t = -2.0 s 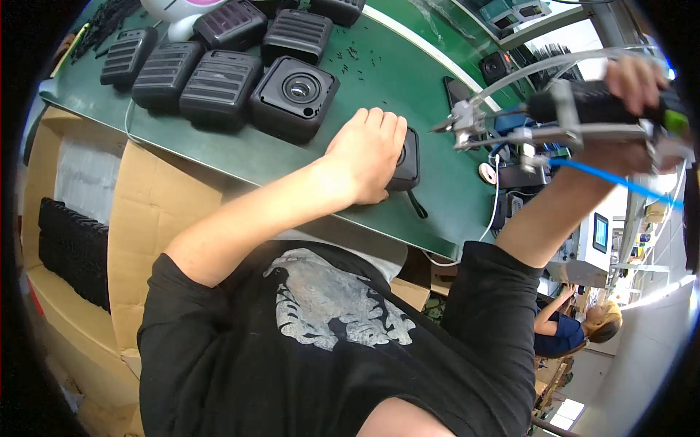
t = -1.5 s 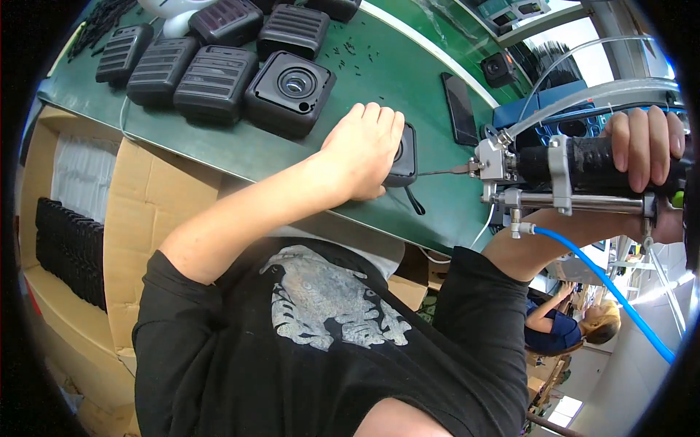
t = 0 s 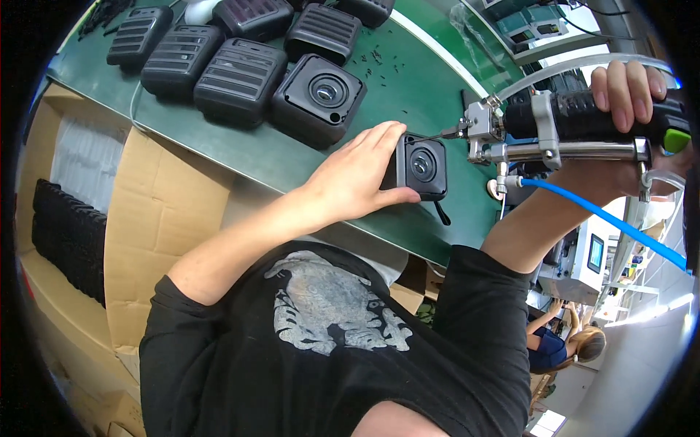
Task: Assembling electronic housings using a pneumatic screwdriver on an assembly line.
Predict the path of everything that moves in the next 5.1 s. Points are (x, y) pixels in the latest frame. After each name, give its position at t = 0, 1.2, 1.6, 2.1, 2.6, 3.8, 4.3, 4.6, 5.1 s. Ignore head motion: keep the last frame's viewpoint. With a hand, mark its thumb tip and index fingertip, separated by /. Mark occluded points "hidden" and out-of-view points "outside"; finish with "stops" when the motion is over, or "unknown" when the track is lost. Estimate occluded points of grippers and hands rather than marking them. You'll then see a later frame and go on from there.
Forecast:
pneumatic screwdriver: (569, 118) (570, 188) (560, 185) (608, 107) (599, 61) (600, 26) (593, 76) (567, 91) (602, 153)
black speaker housing with strap: (416, 167) (415, 165) (421, 166) (411, 166) hidden (504, 65) stops
black speaker housing with strap: hidden hidden hidden outside hidden outside (457, 57) (518, 209) (464, 209)
left hand: (411, 198)/(399, 122) (406, 203)/(400, 123) (409, 202)/(407, 122) (384, 185)/(435, 125) (489, 48)/(497, 24) outside (426, 64)/(448, 21) (413, 192)/(411, 155) (405, 160)/(398, 140)

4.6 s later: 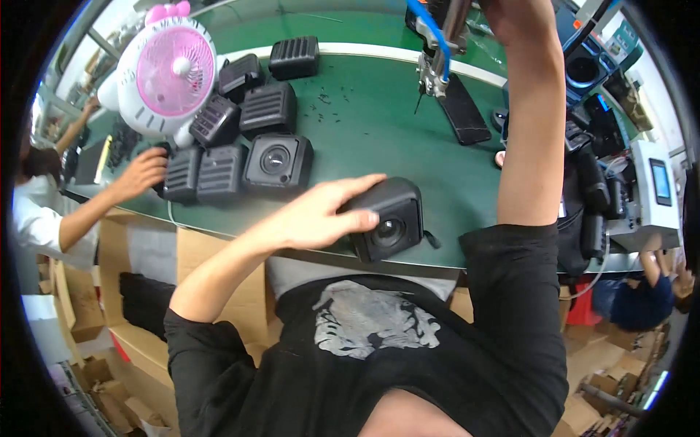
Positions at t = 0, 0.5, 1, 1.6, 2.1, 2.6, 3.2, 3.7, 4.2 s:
pneumatic screwdriver: (448, 22) (536, 58) (475, 46) (556, 55) (547, 149) (492, 173) (455, 53) (416, 90) (531, 145)
black speaker housing with strap: (385, 219) (338, 236) (342, 220) (358, 219) (365, 216) (371, 209) (357, 208) (367, 202) (376, 203)
left hand: (375, 218)/(382, 178) (380, 185)/(373, 167) (400, 226)/(382, 161) (401, 225)/(386, 160) (401, 225)/(386, 160) (406, 221)/(387, 160) (392, 227)/(364, 157) stops

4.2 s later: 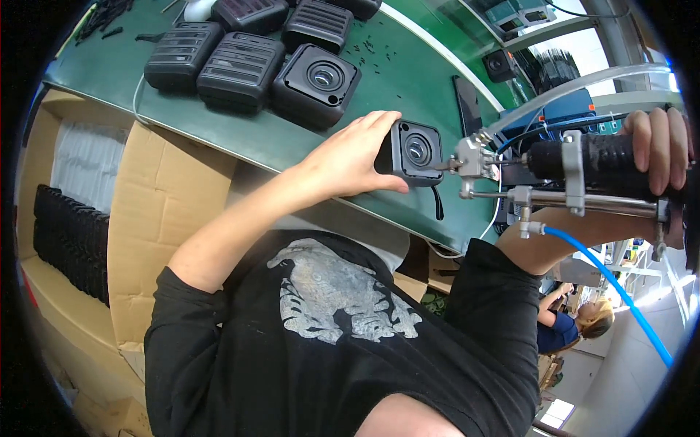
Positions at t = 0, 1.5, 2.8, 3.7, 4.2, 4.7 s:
pneumatic screwdriver: (596, 162) (577, 43) (608, 38) (610, 61) (589, 46) (569, 34)
black speaker housing with strap: (410, 153) (502, 68) stops
black speaker housing with strap: hidden hidden (554, 169) (526, 142) (587, 200) (568, 157)
left hand: (402, 186)/(395, 112) outside (562, 147)/(566, 156) (523, 154)/(530, 128) (573, 198)/(604, 196) (537, 231)/(600, 110)

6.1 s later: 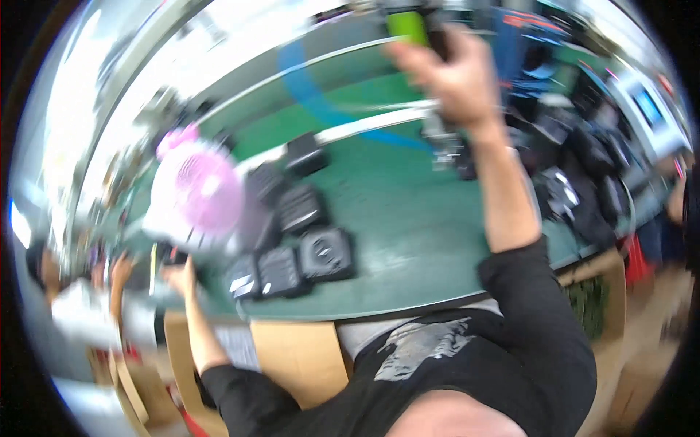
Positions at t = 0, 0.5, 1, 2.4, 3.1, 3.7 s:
pneumatic screwdriver: (432, 55) (396, 47) (360, 30) (343, 16) (446, 82) (455, 121)
black speaker housing with strap: (175, 258) (167, 240) hidden hidden (196, 259) (196, 259)
black speaker housing with strap: hidden hidden (629, 120) (609, 112) (357, 267) (417, 260)
left hand: (190, 255)/(163, 263) (182, 237)/(173, 231) (565, 205)/(602, 170) (573, 112)/(602, 91) (285, 299)/(324, 240) (409, 291)/(371, 233)
right hand: (385, 54)/(400, 39) (370, 68)/(390, 47) (355, 77)/(366, 59) (342, 55)/(356, 18) (400, 31)/(406, 29) (399, 33)/(409, 35)

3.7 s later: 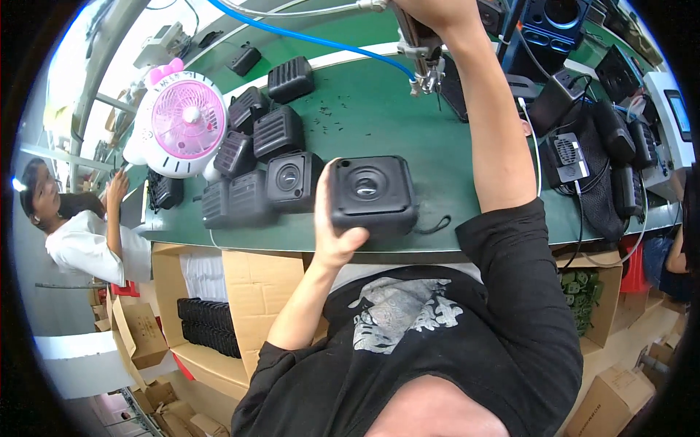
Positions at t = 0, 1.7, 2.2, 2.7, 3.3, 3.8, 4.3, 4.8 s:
pneumatic screwdriver: (418, 33) hidden (424, 69) outside (392, 56) (433, 72) (486, 100) (453, 112)
black speaker housing with strap: (372, 197) (389, 204) (397, 194) (380, 181) stops
left hand: (363, 232)/(333, 164) (376, 236)/(381, 160) (389, 226)/(385, 155) (419, 199)/(391, 152) stops

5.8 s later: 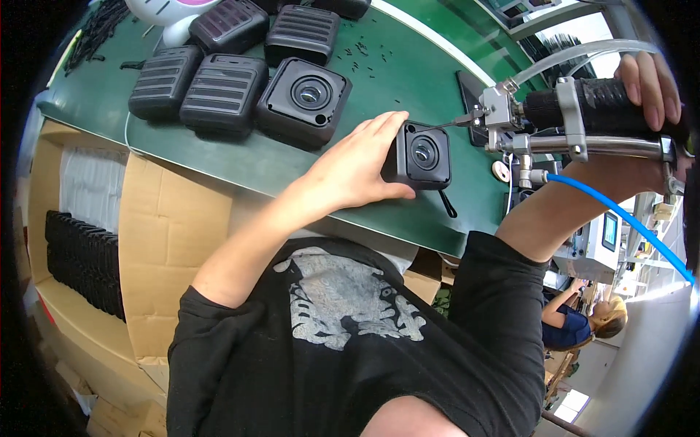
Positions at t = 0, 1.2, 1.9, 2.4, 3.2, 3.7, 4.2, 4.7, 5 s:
pneumatic screwdriver: (585, 109) (593, 180) (587, 143) (606, 80) (621, 80) (623, 88) (609, 83) (596, 109) (596, 114)
black speaker housing with strap: (419, 156) (418, 158) (415, 157) (431, 94) (484, 56) (505, 42) stops
black speaker housing with strap: hidden hidden outside outside outside outside (450, 89) (399, 168) (417, 168)
left hand: (406, 192)/(401, 112) (407, 194)/(401, 114) (395, 191)/(392, 115) (394, 114)/(449, 54) outside outside (440, 101)/(427, 61) (412, 147)/(394, 132) (417, 200)/(411, 128)

